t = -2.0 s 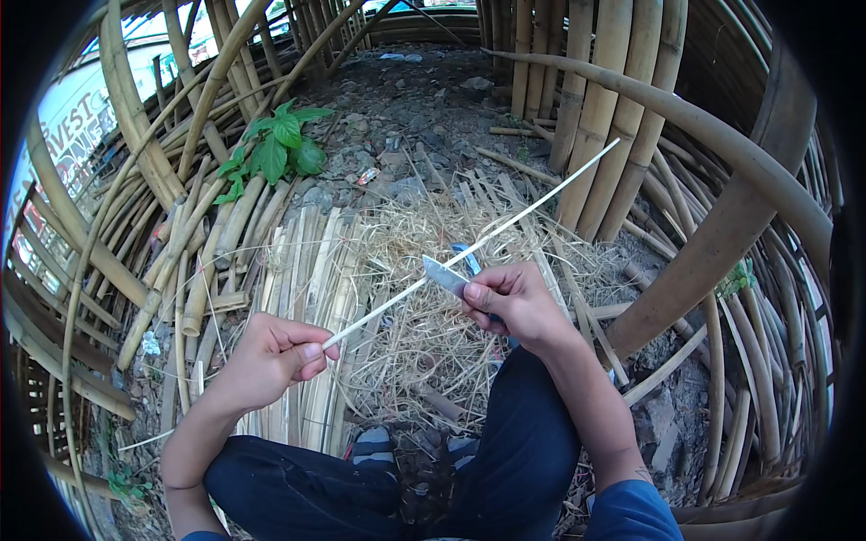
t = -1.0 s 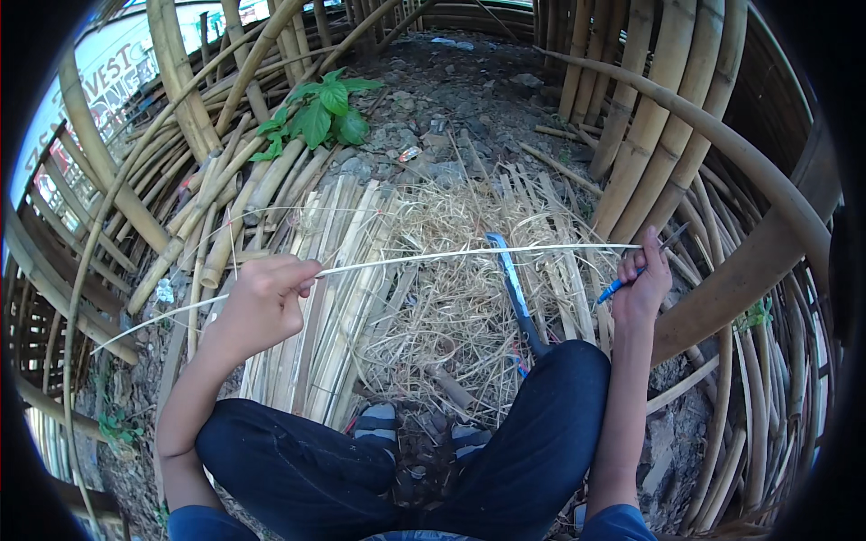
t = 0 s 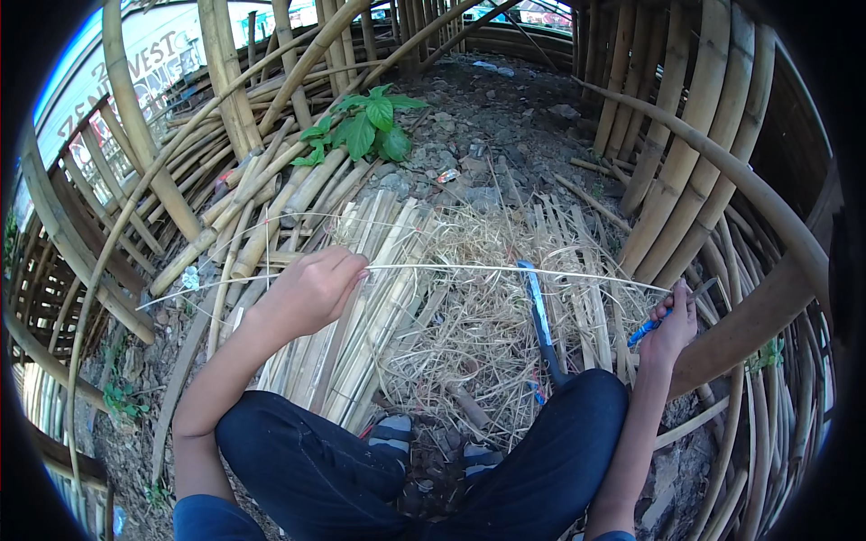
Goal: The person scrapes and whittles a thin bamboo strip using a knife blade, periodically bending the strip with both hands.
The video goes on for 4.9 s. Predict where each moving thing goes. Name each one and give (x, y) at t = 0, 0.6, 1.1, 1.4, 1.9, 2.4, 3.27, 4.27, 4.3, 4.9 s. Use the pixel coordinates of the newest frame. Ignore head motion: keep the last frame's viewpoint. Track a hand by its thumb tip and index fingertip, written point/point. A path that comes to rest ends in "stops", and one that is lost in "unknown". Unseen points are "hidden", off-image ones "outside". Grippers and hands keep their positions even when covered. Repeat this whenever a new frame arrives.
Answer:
thin bamboo strip: (413, 266) (427, 82) (434, 58) (434, 60) (444, 139) (481, 225) (524, 293) (527, 308) (527, 308) (493, 294)
blue-handled knife: (666, 314) (613, 293) (601, 303) (599, 304) (657, 302) (650, 309) (499, 313) (494, 324) (494, 323) (537, 300)
left hand: (357, 277)/(360, 269) (292, 143)/(299, 131) (298, 103)/(302, 96) (300, 103)/(305, 96) (304, 149)/(321, 132) (419, 252)/(421, 248) (483, 320)/(493, 317) (480, 329)/(474, 341) (481, 327)/(474, 340) (463, 298)/(444, 329)
right hand: (684, 282)/(679, 288) (594, 294)/(630, 248) (584, 311)/(613, 253) (580, 316)/(607, 256) (673, 276)/(665, 278) (681, 294)/(657, 289) (504, 314)/(496, 341) (497, 325)/(490, 342) (498, 325)/(491, 342) (539, 302)/(532, 325)

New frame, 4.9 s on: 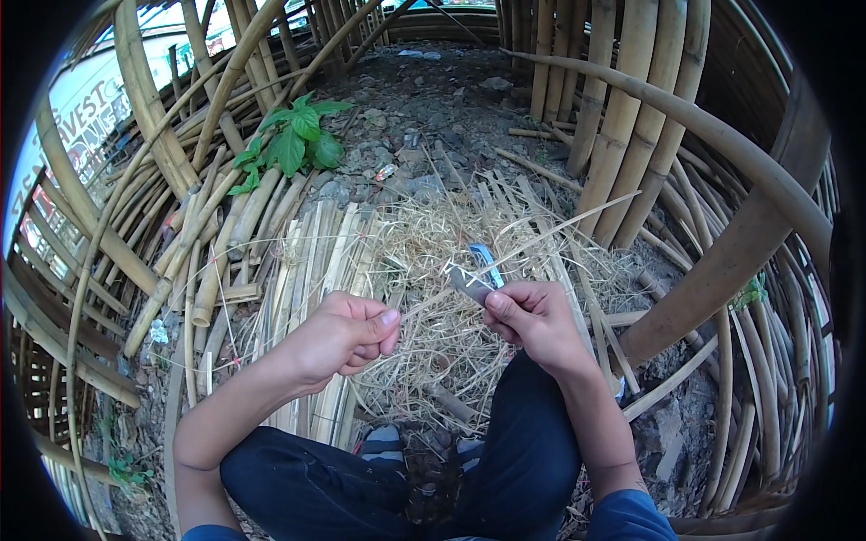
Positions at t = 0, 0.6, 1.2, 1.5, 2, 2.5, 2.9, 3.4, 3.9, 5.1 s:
thin bamboo strip: (430, 299) (419, 294) (441, 310) (467, 307) (491, 297) (491, 299) (454, 305) (485, 291) (491, 296) (454, 317)
blue-handled knife: (482, 293) (503, 273) (543, 266) (522, 272) (457, 320) (457, 328) (492, 293) (465, 319) (460, 321) (474, 313)
left hand: (398, 310)/(385, 348) (369, 314)/(353, 352) (384, 330)/(378, 365) (437, 323)/(443, 348) (443, 317)/(442, 348) (437, 326)/(432, 359) (427, 320)/(416, 359) (441, 321)/(459, 332) (436, 328)/(446, 332) (424, 331)/(425, 343)
right hand: (484, 296)/(483, 320) (525, 273)/(518, 295) (551, 252)/(514, 261) (527, 264)/(496, 277) (462, 320)/(437, 300) (460, 332)/(442, 300) (486, 301)/(476, 277) (465, 325)/(448, 295) (461, 325)/(447, 299) (479, 314)/(463, 294)

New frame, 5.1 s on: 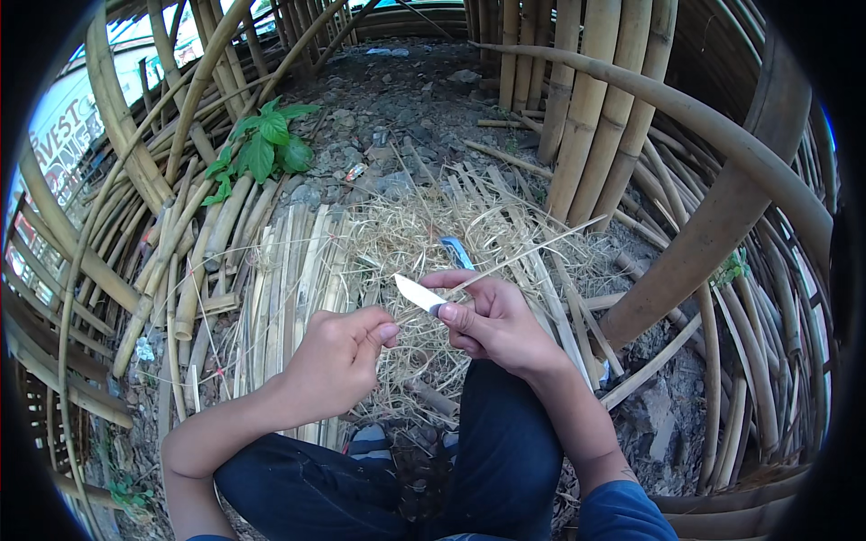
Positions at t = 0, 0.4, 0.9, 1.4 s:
thin bamboo strip: (417, 312) (405, 307) (381, 299) (381, 283)
blue-handled knife: (437, 307) (458, 294) (491, 272) (507, 276)
left hand: (388, 329)/(390, 340) (364, 328)/(366, 348) (314, 336)/(316, 357) (310, 326)/(312, 343)
right hand: (441, 307)/(426, 289) (457, 300)/(447, 278) (497, 269)/(485, 265) (523, 264)/(497, 247)

